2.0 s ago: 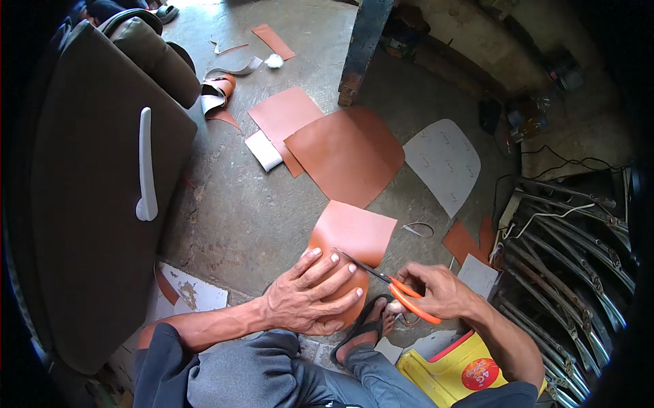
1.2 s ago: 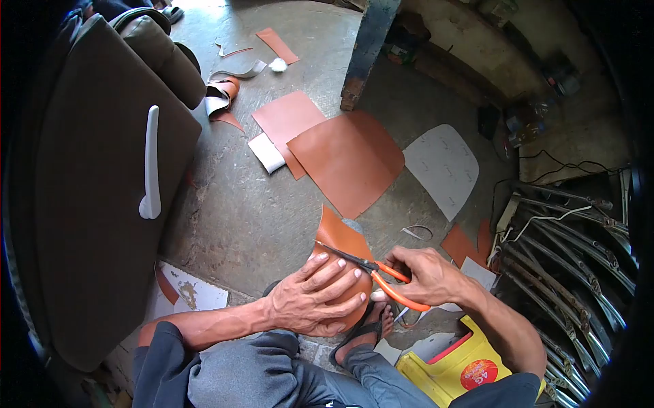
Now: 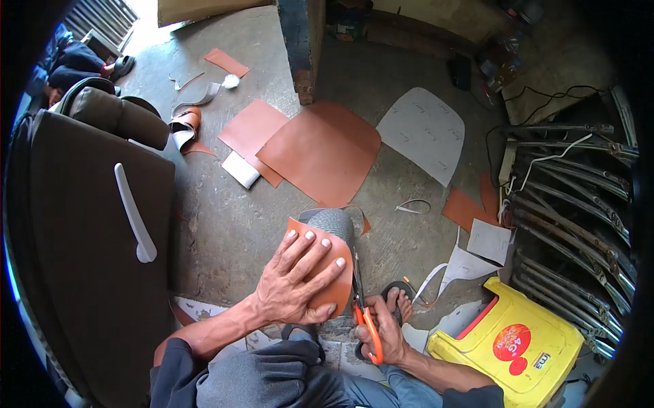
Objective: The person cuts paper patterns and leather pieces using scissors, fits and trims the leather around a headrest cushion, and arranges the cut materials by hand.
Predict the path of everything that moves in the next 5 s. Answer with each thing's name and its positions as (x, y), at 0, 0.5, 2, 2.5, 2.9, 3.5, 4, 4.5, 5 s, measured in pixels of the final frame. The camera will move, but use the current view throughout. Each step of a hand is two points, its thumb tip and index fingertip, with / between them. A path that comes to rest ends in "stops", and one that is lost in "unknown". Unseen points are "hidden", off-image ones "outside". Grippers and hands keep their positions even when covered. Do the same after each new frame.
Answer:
orange-handled scissors: (361, 306) (358, 302) (385, 289) (385, 284) (385, 278) (366, 284) (354, 301) (347, 310) (347, 306)
small rounded leather piece: (323, 265) (323, 259) (321, 273) (322, 275) (322, 276) (316, 261) (334, 249) (328, 246) (330, 244)
gray headrest cushion: (331, 226) (329, 220) (329, 230) (329, 231) (329, 230) (332, 222) (349, 213) stops
left hand: (334, 305)/(341, 265) (337, 299)/(344, 258) (329, 313)/(342, 279) (331, 315)/(344, 283) (331, 316)/(344, 284) (324, 294)/(330, 253) (339, 282)/(352, 245) (336, 283)/(344, 250) (335, 283)/(350, 247)
right hand: (347, 333)/(358, 308) (352, 322)/(348, 314) (382, 318)/(387, 296) (380, 310)/(387, 289) (382, 303)/(391, 284) (354, 302)/(363, 291) (353, 314)/(346, 307) (347, 331)/(338, 318) (337, 328)/(338, 313)

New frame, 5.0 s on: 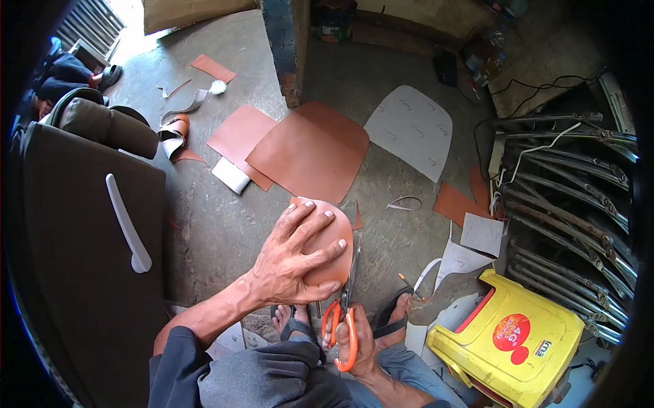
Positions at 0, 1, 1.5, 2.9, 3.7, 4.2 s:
orange-handled scissors: (343, 305) (354, 296) (364, 294) hidden (404, 254) (401, 246)
small rounded leather piece: (323, 245) (321, 249) (322, 253) (332, 257) (333, 286) (321, 293)
gray headrest cushion: (336, 213) (332, 210) (332, 214) (348, 225) (343, 257) (349, 266)
left hand: (330, 283)/(343, 246) (329, 291)/(341, 257) (328, 296)/(340, 264) (324, 304)/(347, 277) (365, 324)/(369, 307) (343, 323)/(352, 312)
right hand: (335, 327)/(335, 313) (340, 313)/(349, 302) (351, 312)/(358, 301) (371, 244)/(374, 225) (372, 296)/(380, 270) (392, 268)/(401, 255)

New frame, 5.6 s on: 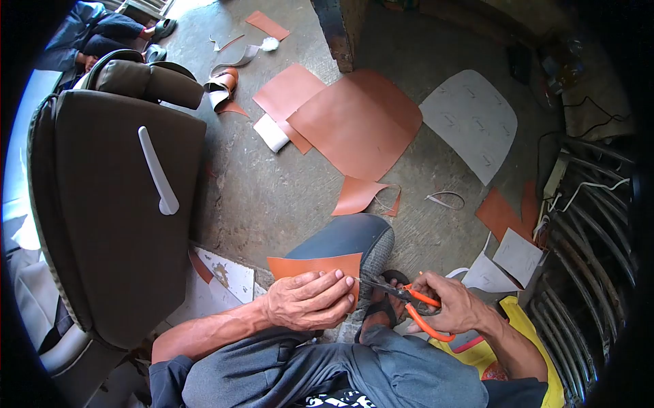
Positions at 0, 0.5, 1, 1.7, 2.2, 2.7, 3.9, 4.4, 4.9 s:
orange-handled scissors: (404, 295) (396, 284) (392, 281) (373, 285) (370, 283) (347, 281) (316, 248) (370, 254) (446, 247)
small rounded leather piece: (319, 277) (316, 278) (315, 283) (316, 288) (309, 288) (315, 289) (320, 278) (343, 277) (359, 239)
gray headrest cushion: (347, 245) (347, 247) (345, 250) (351, 250) (357, 248) (363, 246) (357, 243) (372, 236) (383, 241)
left hand: (341, 304)/(349, 296) (338, 306)/(349, 300) (340, 311)/(353, 304) (335, 323)/(354, 310) (332, 326)/(352, 315) (333, 331)/(352, 321) (333, 332)/(346, 328) (345, 332)/(361, 329) (392, 297)/(413, 277)
right hand: (408, 336)/(416, 291) (404, 319)/(412, 282) (407, 311)/(421, 275) (384, 315)/(396, 279) (376, 315)/(389, 279) (353, 310)/(366, 276) (319, 282)/(346, 252) (361, 276)/(381, 258) (422, 277)/(447, 244)

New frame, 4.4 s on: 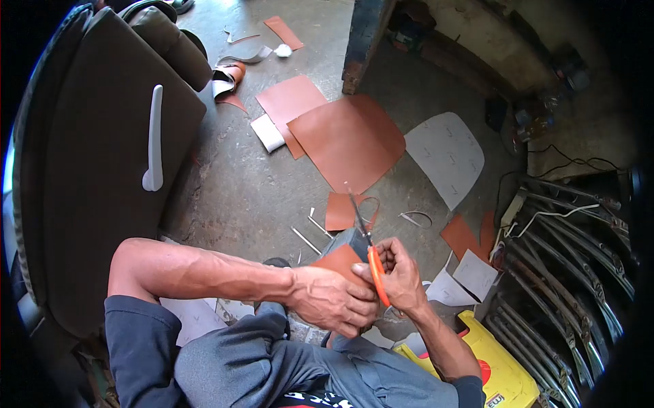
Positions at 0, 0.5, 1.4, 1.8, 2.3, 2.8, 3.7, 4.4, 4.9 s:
orange-handled scissors: (370, 247) (419, 255) (447, 270) stops
small rounded leather piece: (339, 269) (362, 233) (322, 233) (329, 237) (316, 271) (214, 217) (250, 185) hidden hidden
gray headrest cushion: (347, 245) (355, 250) (490, 204) stops
large rounded brown leather panel: (347, 144) (347, 144) (347, 144) (347, 144) (347, 144) (347, 144) (347, 144) (429, 138) (413, 128)
L-shaped leather sheet: (289, 105) (289, 105) (289, 105) (289, 105) (289, 105) (289, 105) (289, 105) (289, 105) (312, 108)
long white-backed leather scrap: (461, 238) (461, 238) (461, 238) (461, 238) (390, 237) (276, 220) (253, 243) (269, 219) (269, 219)
small square white-backed piece: (475, 274) (475, 274) (475, 274) (492, 272) (341, 253) (213, 240) (294, 208) (279, 150) (285, 146)
left hand: (340, 323)/(355, 319) (386, 286)/(406, 267) (319, 221)/(324, 221) (329, 226)/(325, 227) (330, 262)/(327, 227) (203, 215)/(200, 207) (285, 198)/(286, 190) (285, 129)/(261, 132) (294, 121)/(287, 124)
right hand: (357, 268)/(374, 254) (396, 282)/(419, 254) (491, 235)/(501, 242) (482, 272)/(483, 274) (350, 279)/(346, 250) (358, 251)/(365, 228) (400, 206)/(411, 201) (438, 171)/(456, 158) (422, 154)/(443, 153)

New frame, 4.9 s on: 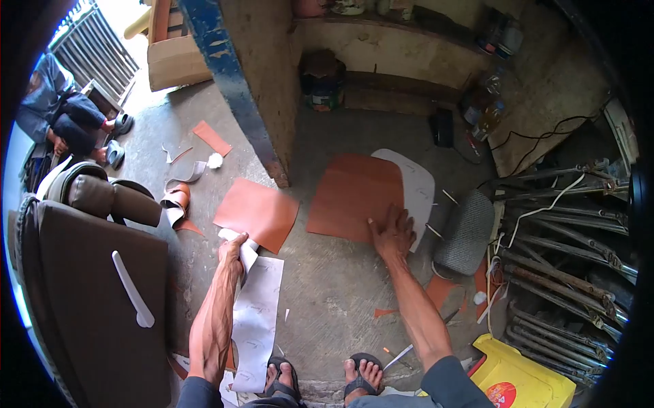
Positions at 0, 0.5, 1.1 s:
small rounded leather piece: hidden (393, 266) (327, 321)
L-shaped leather sheet: (256, 213) (372, 243) (350, 237)
long white-backed leather scrap: (257, 318) (257, 318) (252, 302)
small square white-backed piece: (246, 257) (322, 222) hidden
left hand: (244, 233)/(241, 235) (328, 186)/(316, 186) (282, 301)/(276, 297)
right hand: (373, 222)/(396, 207) (384, 268)/(396, 253) (333, 315)/(333, 311)

